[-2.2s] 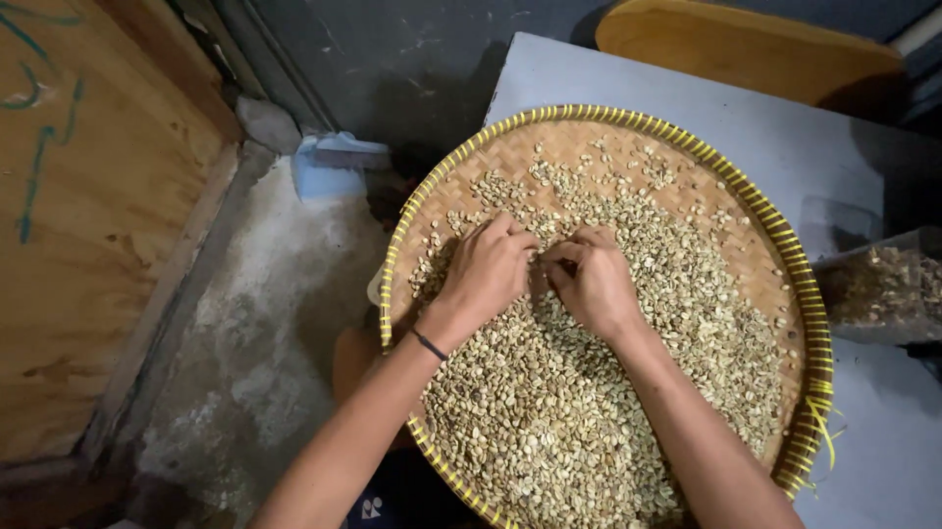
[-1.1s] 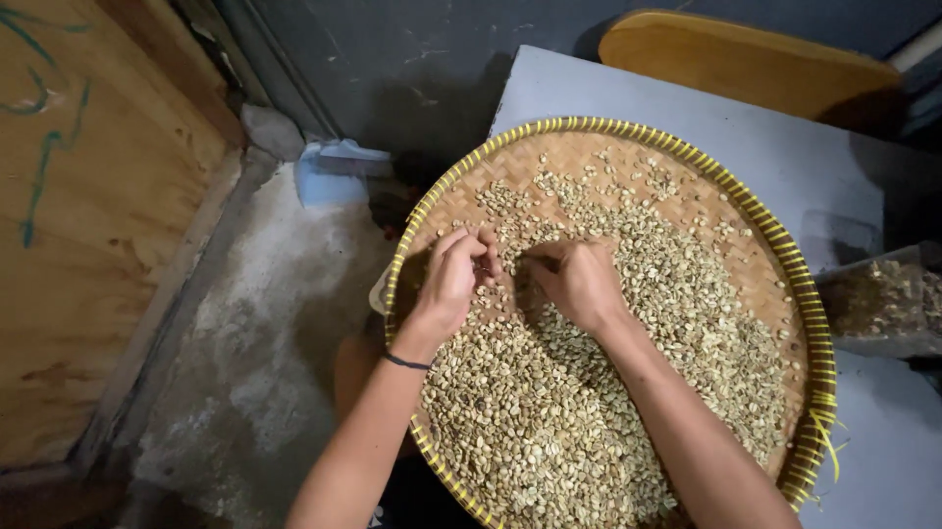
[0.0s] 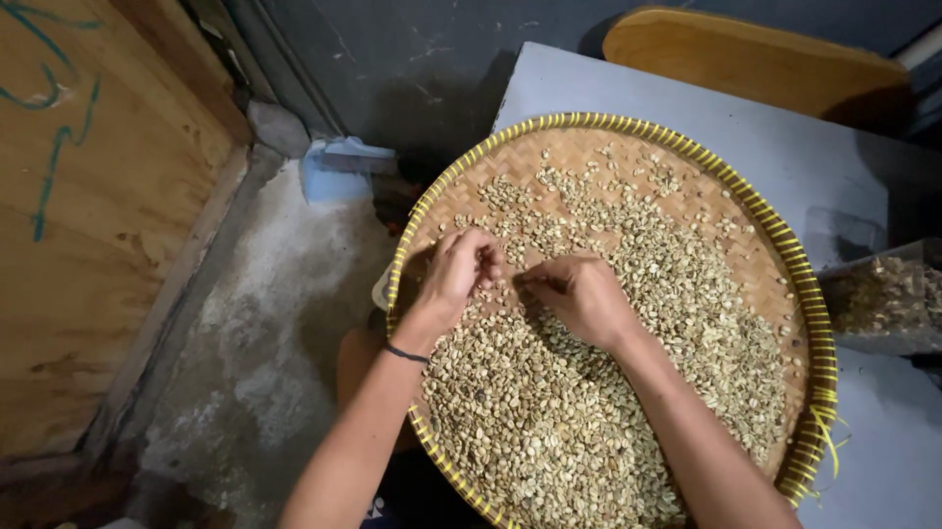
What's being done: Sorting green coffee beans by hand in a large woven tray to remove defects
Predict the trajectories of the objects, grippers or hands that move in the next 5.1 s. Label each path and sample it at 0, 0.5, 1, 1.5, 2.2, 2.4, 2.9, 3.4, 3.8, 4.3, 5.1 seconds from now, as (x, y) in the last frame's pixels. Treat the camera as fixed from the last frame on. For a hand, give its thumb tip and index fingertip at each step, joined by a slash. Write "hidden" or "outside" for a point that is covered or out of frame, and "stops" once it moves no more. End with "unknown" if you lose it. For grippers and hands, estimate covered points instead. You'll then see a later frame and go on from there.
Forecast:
left hand: (491, 232)/(502, 254) (504, 255)/(513, 247) (507, 256)/(512, 259) (488, 220)/(497, 239) (490, 289)/(496, 289) (491, 285)/(495, 287) (472, 280)/(485, 290) (480, 328)/(486, 326) (500, 318)/(498, 323) (488, 311)/(500, 319) (503, 353)/(509, 346)
right hand: (528, 296)/(521, 289) (535, 289)/(536, 285) (592, 233)/(573, 231) (551, 239)/(550, 235) (558, 244)/(553, 249) (536, 264)/(530, 261) (504, 328)/(496, 317) (518, 334)/(523, 322) (568, 310)/(564, 314) (529, 360)/(518, 348) (573, 325)/(571, 328)

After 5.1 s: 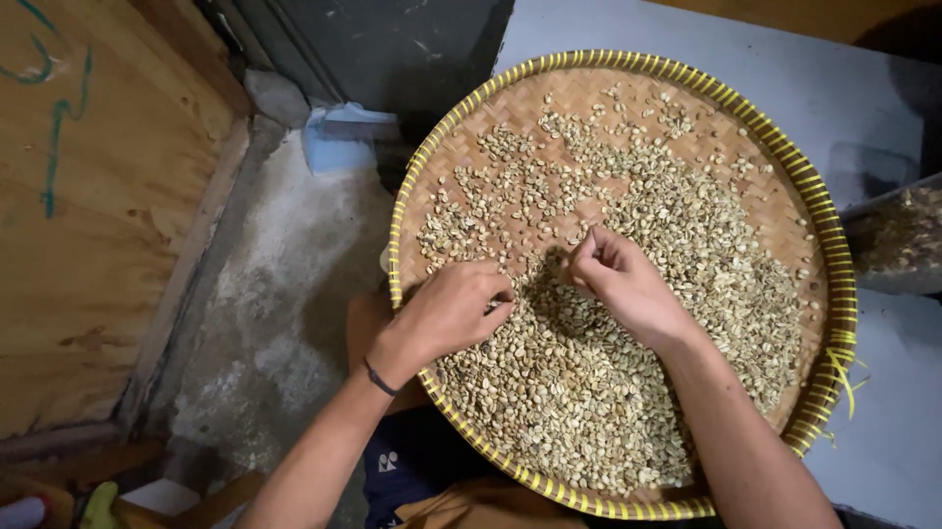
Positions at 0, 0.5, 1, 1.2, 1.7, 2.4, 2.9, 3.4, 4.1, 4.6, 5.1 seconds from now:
handful of defective coffee beans: hidden (462, 266) hidden hidden hidden (496, 254) hidden hidden hidden hidden hidden
left hand: (506, 306)/(512, 299) (474, 239)/(489, 258) (484, 349)/(497, 338) (479, 339)/(485, 339) (504, 267)/(497, 276) (514, 232)/(511, 234) (516, 268)/(524, 263) (513, 264)/(512, 265) (547, 276)/(554, 278) (544, 253)/(543, 259) (577, 260)/(589, 253)
right hand: (577, 274)/(575, 276) (537, 279)/(518, 274) (520, 277)/(514, 259) (535, 298)/(524, 293) (529, 335)/(524, 322) (643, 227)/(617, 225) (590, 272)/(580, 263) (551, 278)/(542, 267) (627, 239)/(614, 244) (582, 279)/(578, 266) (669, 218)/(662, 217)

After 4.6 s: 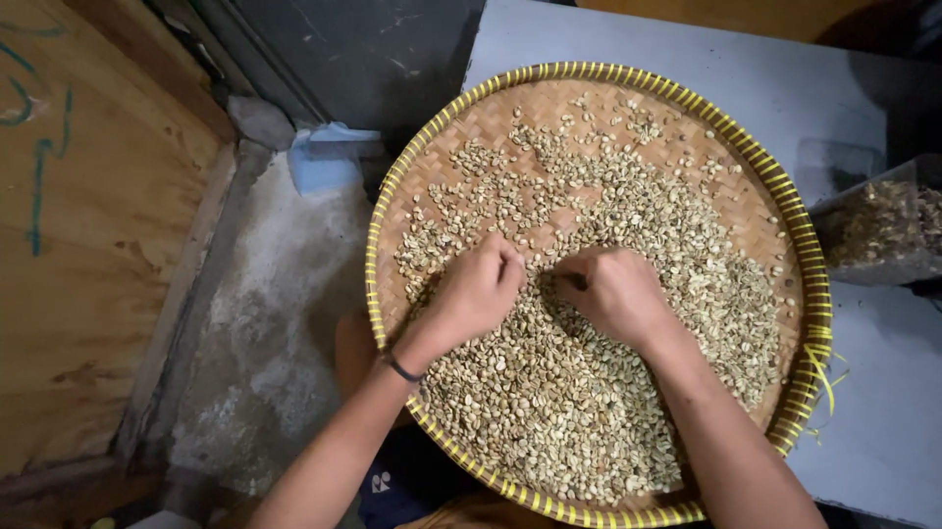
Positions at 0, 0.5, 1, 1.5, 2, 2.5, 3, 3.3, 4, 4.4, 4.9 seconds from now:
left hand: (515, 268)/(516, 273) (547, 273)/(559, 265) (557, 276)/(558, 275) (563, 274)/(576, 275) (575, 290)/(576, 289) (568, 267)/(559, 272) (538, 230)/(532, 226) (544, 257)/(552, 260) (547, 248)/(545, 250) (537, 229)/(545, 230) (547, 266)/(555, 263)
right hand: (554, 291)/(550, 279) (634, 227)/(628, 226) (601, 278)/(584, 276) (642, 236)/(622, 238) (635, 253)/(616, 266) (606, 287)/(594, 281) (584, 296)/(573, 290) (631, 247)/(610, 251) (596, 270)/(585, 261) (599, 259)/(599, 262) (636, 240)/(610, 243)

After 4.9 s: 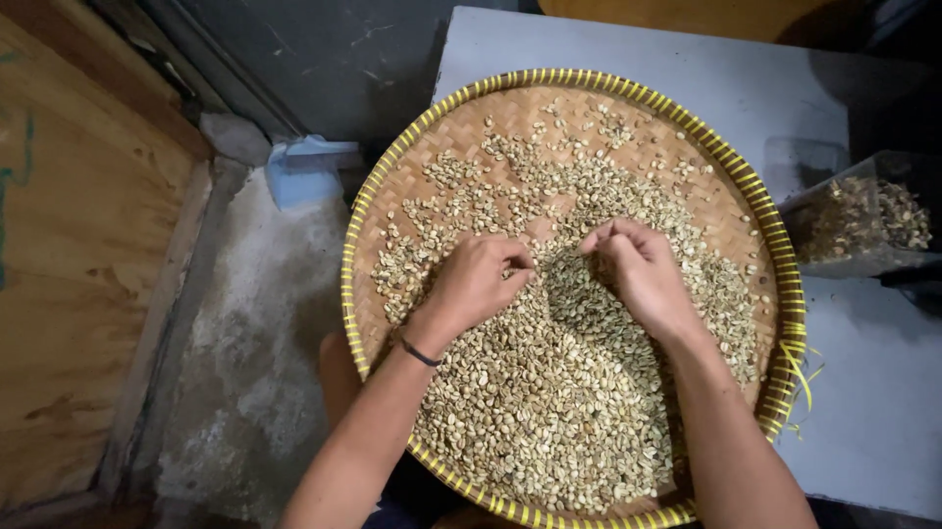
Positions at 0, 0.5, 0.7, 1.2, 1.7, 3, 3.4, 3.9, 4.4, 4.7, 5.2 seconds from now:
handful of defective coffee beans: hidden hidden hidden hidden hidden hidden hidden hidden hidden (559, 287) (629, 306)
left hand: (523, 277)/(530, 274) (530, 264)/(527, 263) (513, 228)/(519, 242) (510, 232)/(521, 228) (496, 236)/(513, 224) (513, 272)/(527, 272) (517, 270)/(527, 268) (521, 285)/(533, 277) (499, 213)/(510, 219) (529, 220)/(545, 220) (690, 247)/(664, 177)
right hand: (608, 248)/(582, 253) (574, 273)/(562, 263) (552, 286)/(542, 278) (621, 224)/(598, 246) (589, 258)/(581, 245) (550, 281)/(549, 270) (608, 232)/(591, 239) (574, 266)/(550, 267) (598, 229)/(576, 229) (588, 199)/(529, 235) (607, 226)/(591, 235)

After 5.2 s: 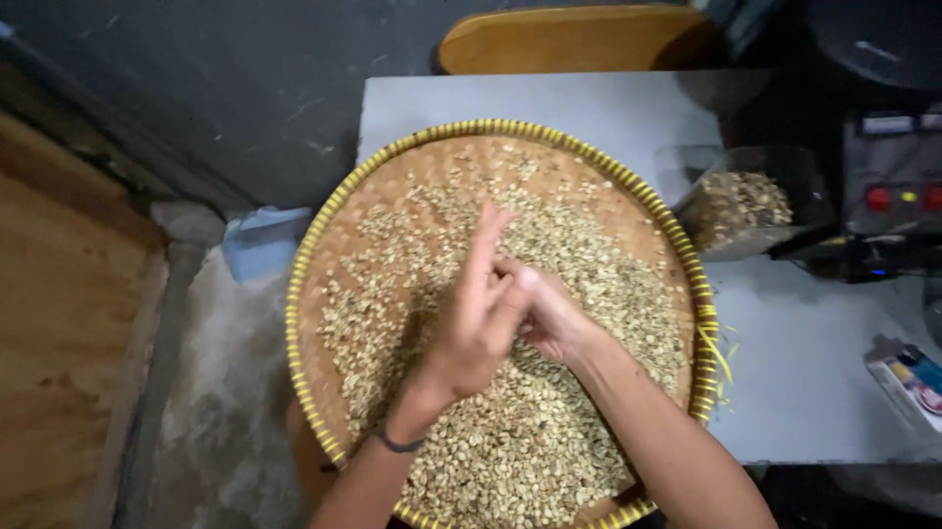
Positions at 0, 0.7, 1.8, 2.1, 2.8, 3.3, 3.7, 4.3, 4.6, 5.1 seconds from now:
left hand: (514, 270)/(499, 215) (577, 325)/(581, 293) (452, 328)/(426, 278) (448, 322)/(423, 278) (425, 288)/(427, 288) (393, 293)/(411, 295) (429, 323)/(436, 316) (398, 286)/(406, 292) (388, 291)/(402, 294) (400, 310)/(409, 300)
right hand: (490, 261)/(483, 271) (757, 145)/(729, 175) (489, 297)/(501, 249) (511, 306)/(495, 276) (477, 280)/(471, 271) (476, 285)/(479, 281) (472, 290)/(474, 284) (446, 329)/(442, 316) (434, 330)/(432, 315) (470, 283)/(468, 289)

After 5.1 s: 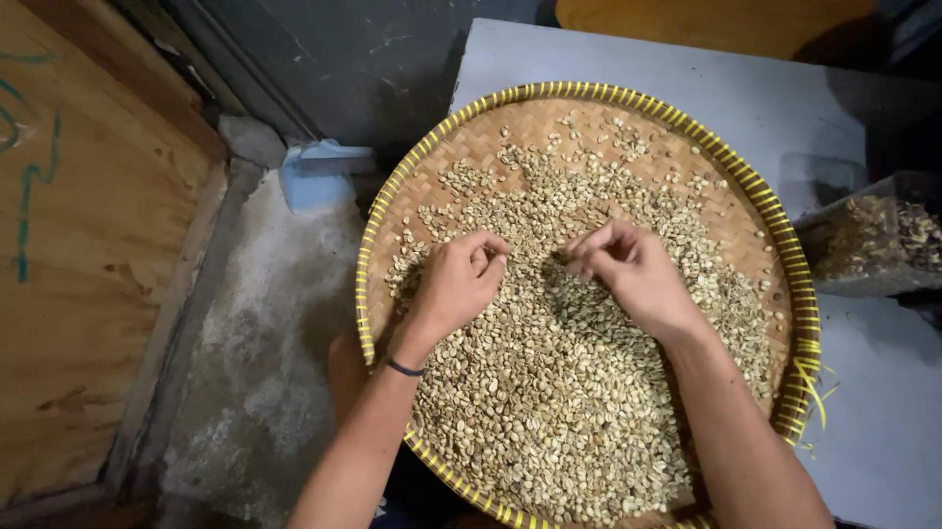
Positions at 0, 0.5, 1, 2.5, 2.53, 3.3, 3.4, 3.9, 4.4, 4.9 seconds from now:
left hand: (497, 268)/(508, 260) (511, 296)/(516, 292) (485, 239)/(498, 250) (483, 237)/(488, 239) (484, 237)/(489, 240) (499, 266)/(503, 268) (500, 257)/(500, 262) (486, 242)/(498, 241) (504, 268)/(504, 271) (486, 233)/(492, 239)
right hand: (581, 258)/(577, 263) (551, 278)/(537, 277) (534, 289)/(528, 282) (610, 250)/(586, 252) (602, 254)/(581, 257) (556, 251)/(549, 240) (547, 245)/(540, 235) (550, 251)/(548, 245) (534, 230)/(528, 220) (537, 230)/(540, 230)

